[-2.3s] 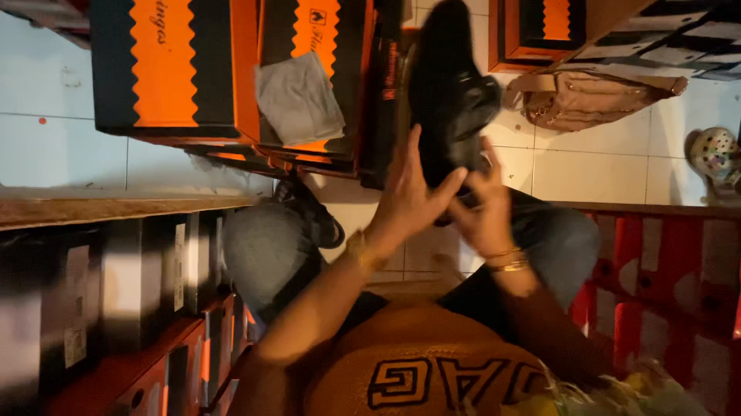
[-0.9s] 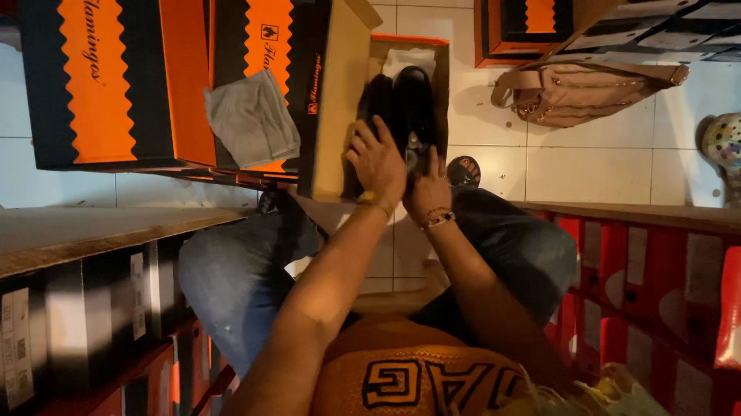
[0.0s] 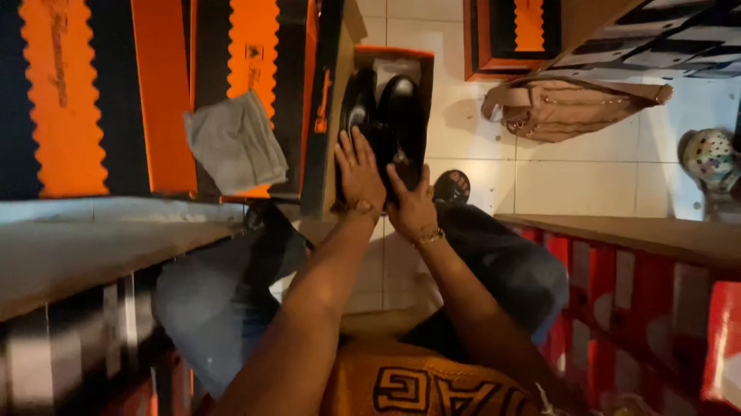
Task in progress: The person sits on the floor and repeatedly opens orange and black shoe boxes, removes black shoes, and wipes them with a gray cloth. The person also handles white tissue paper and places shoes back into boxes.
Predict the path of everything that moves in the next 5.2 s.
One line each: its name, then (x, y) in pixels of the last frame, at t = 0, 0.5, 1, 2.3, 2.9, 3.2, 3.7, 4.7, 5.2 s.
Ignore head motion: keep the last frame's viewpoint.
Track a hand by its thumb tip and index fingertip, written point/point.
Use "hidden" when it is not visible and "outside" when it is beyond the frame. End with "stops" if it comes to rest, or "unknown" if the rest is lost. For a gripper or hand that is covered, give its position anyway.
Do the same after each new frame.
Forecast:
orange and black shoe box: (380, 129) (380, 129) (380, 129) (366, 135) stops
left hand: (374, 174)/(365, 141) (386, 168)/(384, 148) (371, 158)/(353, 102) (362, 178)/(321, 162) (361, 177)/(325, 168) (364, 178)/(326, 169) (365, 179)/(326, 169) (396, 209)/(365, 167) (398, 203)/(400, 172)
right hand: (390, 212)/(390, 169) (388, 171)/(389, 133) (452, 144)/(451, 145) (394, 163)/(406, 157) (396, 162)/(411, 159) (394, 159)/(407, 157) (384, 85)/(408, 97) (393, 77)/(398, 86) (404, 200)/(406, 211)

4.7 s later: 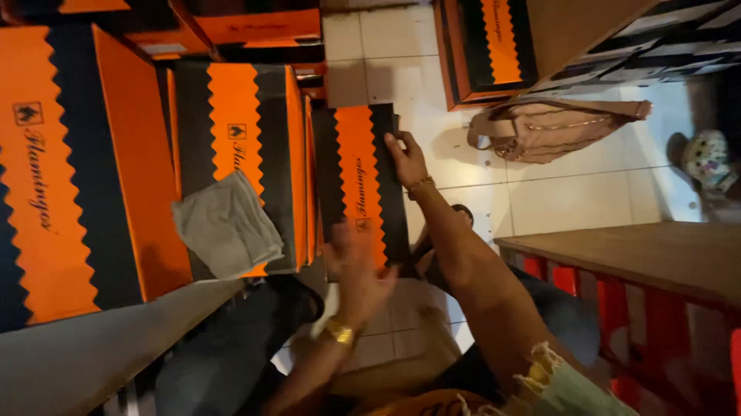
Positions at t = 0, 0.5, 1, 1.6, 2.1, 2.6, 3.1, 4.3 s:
orange and black shoe box: (361, 188) (359, 187) (357, 206) (363, 217) (366, 210) (362, 210) (361, 200) (506, 15)
left hand: (398, 265)/(362, 226) (399, 257)/(398, 226) (396, 255)/(394, 225) (391, 274)/(371, 236) (393, 282)/(372, 241) (394, 287)/(371, 243) (391, 279)/(370, 236) (395, 244)/(402, 229)
right hand: (379, 133)/(384, 136) (404, 248)/(407, 255) (395, 266)/(400, 258) (386, 264)/(402, 260) (391, 266)/(402, 261) (381, 146)/(411, 110) (405, 252)/(396, 253) (523, 57)/(496, 79)

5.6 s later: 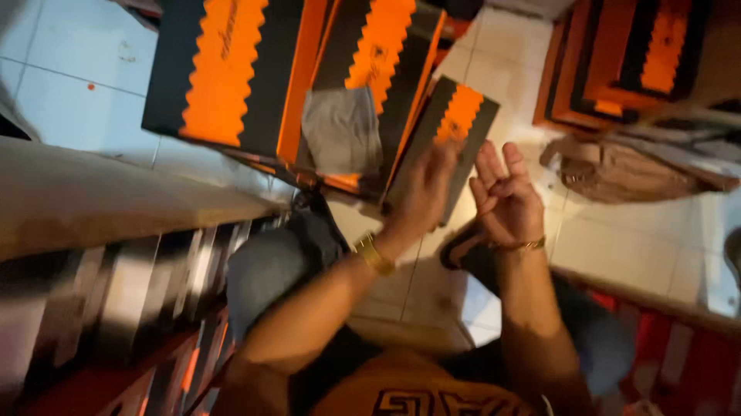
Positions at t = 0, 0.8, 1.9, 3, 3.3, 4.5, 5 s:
orange and black shoe box: (449, 144) (449, 144) (439, 154) (446, 169) (448, 177) (466, 182) (466, 182)
gray cloth: (343, 129) (343, 129) (603, 171) (443, 276) (432, 300) (527, 233) (531, 231)
white tissue shoe sleeve: hidden hidden hidden hidden hidden (449, 153) (405, 83)
left hand: (448, 161)/(459, 160) (247, 122)/(271, 90) (437, 210)/(422, 203) (409, 219)/(395, 212) (455, 242)/(437, 218) (457, 208)/(454, 200) (405, 175)/(397, 164)
right hand: (497, 205)/(509, 157) (480, 207)/(472, 188) (626, 174)/(616, 164) (439, 241)/(449, 253) (416, 295)/(423, 289) (517, 216)/(523, 206) (524, 214)/(527, 207)

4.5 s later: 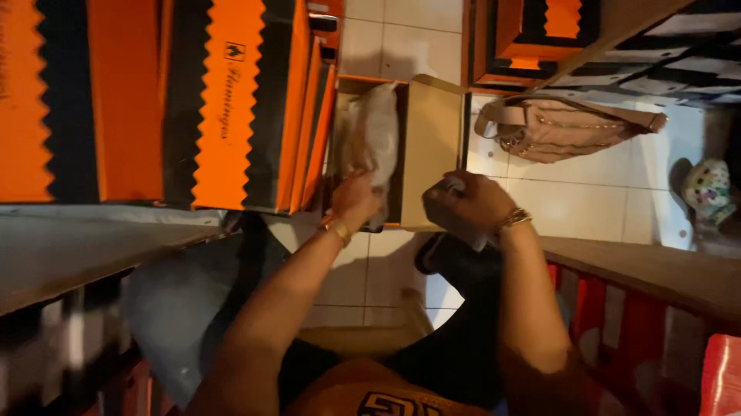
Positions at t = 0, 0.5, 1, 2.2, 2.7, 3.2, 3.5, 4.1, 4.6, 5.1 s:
gray cloth: (452, 214) (451, 229) (448, 237) (439, 271) (416, 241) (518, 198) (419, 211) (391, 145) (353, 359) outside
black loafer with white stitching: hidden hidden hidden hidden hidden (261, 377) (191, 254) (261, 245) (267, 234) (309, 292)
white tissue shoe sleeve: (368, 139) (234, 106) (234, 125) (173, 133) (290, 241) (455, 191) (368, 193) (359, 320) stops
left hand: (381, 199)/(378, 190) (272, 190)/(264, 177) (222, 3)/outside (232, 206)/(226, 184) (260, 335)/(266, 320) outside (169, 344)/(167, 322) (239, 340)/(199, 338) (249, 309)/(220, 300) (334, 360)/(294, 334)
right hand: (433, 201)/(443, 187) (439, 198)/(445, 187) (428, 203)/(438, 199) (417, 229)/(432, 220) (430, 166)/(433, 151) (571, 153)/(644, 177) (451, 157)/(468, 154) (416, 122)/(422, 87) (403, 261)/(407, 251) (415, 336)/(435, 288)

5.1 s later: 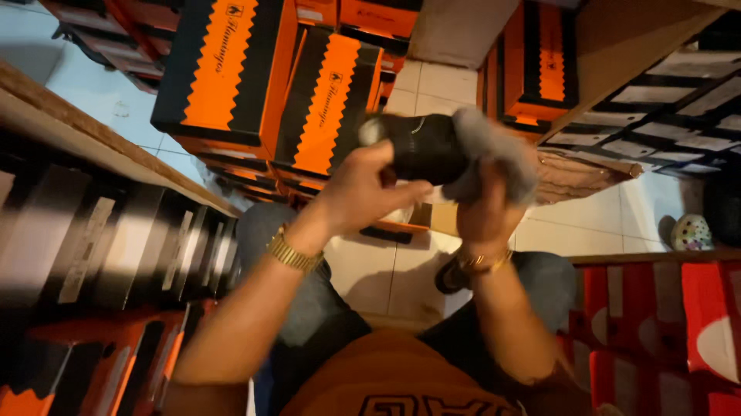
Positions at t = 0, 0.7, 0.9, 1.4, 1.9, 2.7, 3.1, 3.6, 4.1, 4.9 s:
gray cloth: (492, 156) (401, 237) (490, 137) (520, 217) (613, 193) (489, 203) (489, 170) (365, 216) (422, 182) (339, 312)
black loafer with white stitching: (417, 146) (366, 103) (407, 102) (425, 130) (393, 247) (458, 148) (426, 148) (339, 252) (377, 284) (382, 233)
left hand: (426, 194)/(398, 186) (360, 47)/(359, 26) (409, 55)/(408, 31) (357, 47)/(334, 41) (439, 267)/(470, 275) (408, 156)/(429, 148) (379, 137)/(402, 129) (348, 196)/(382, 170) (368, 199)/(390, 195) (377, 217)/(395, 222)
right hand: (483, 158)/(492, 142) (418, 239)/(411, 217) (501, 172)/(508, 149) (485, 252)/(510, 225) (561, 227)/(565, 187) (466, 205)/(468, 195) (501, 170)/(473, 174) (397, 226)/(379, 219) (433, 182)/(434, 184) (362, 343)/(357, 340)

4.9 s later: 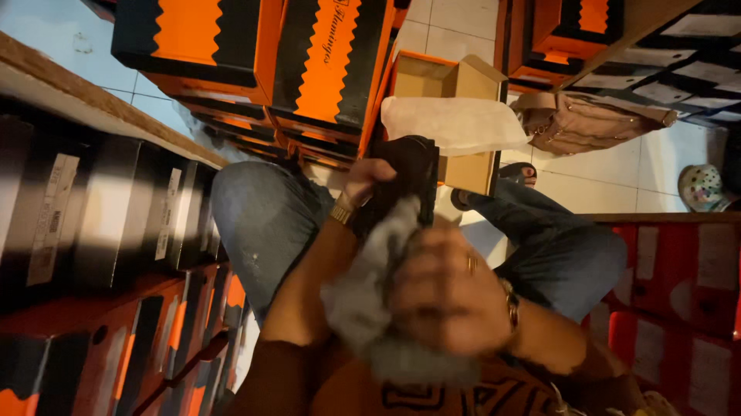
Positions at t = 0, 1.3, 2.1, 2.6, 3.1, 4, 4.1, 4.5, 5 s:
gray cloth: (376, 295) (542, 69) (545, 86) (533, 24) (411, 109) (353, 48) stops
black loafer with white stitching: (399, 191) (441, 46) (455, 63) (448, 47) (329, 61) (543, 129) (550, 128) (549, 165) (596, 198)
white tissue shoe sleeve: (454, 125) (454, 125) (454, 125) (454, 125) (454, 125) (454, 125) (464, 114) (484, 105) (542, 53)
left hand: (394, 173)/(414, 178) (394, 28)/(418, 31) (424, 44)/(436, 50) (468, 88)/(456, 80) (321, 14)/(293, 43) (456, 121)/(461, 115) (409, 122)/(418, 110) (446, 93)/(453, 83) (526, 27)/(528, 16)
right hand: (408, 332)/(399, 327) (537, 94)/(564, 71) (572, 95)/(564, 88) (521, 46)/(562, 1) (415, 122)/(420, 93) (557, 174)/(519, 168) (560, 179)/(523, 162) (586, 235)/(538, 221) (640, 294)/(624, 271)

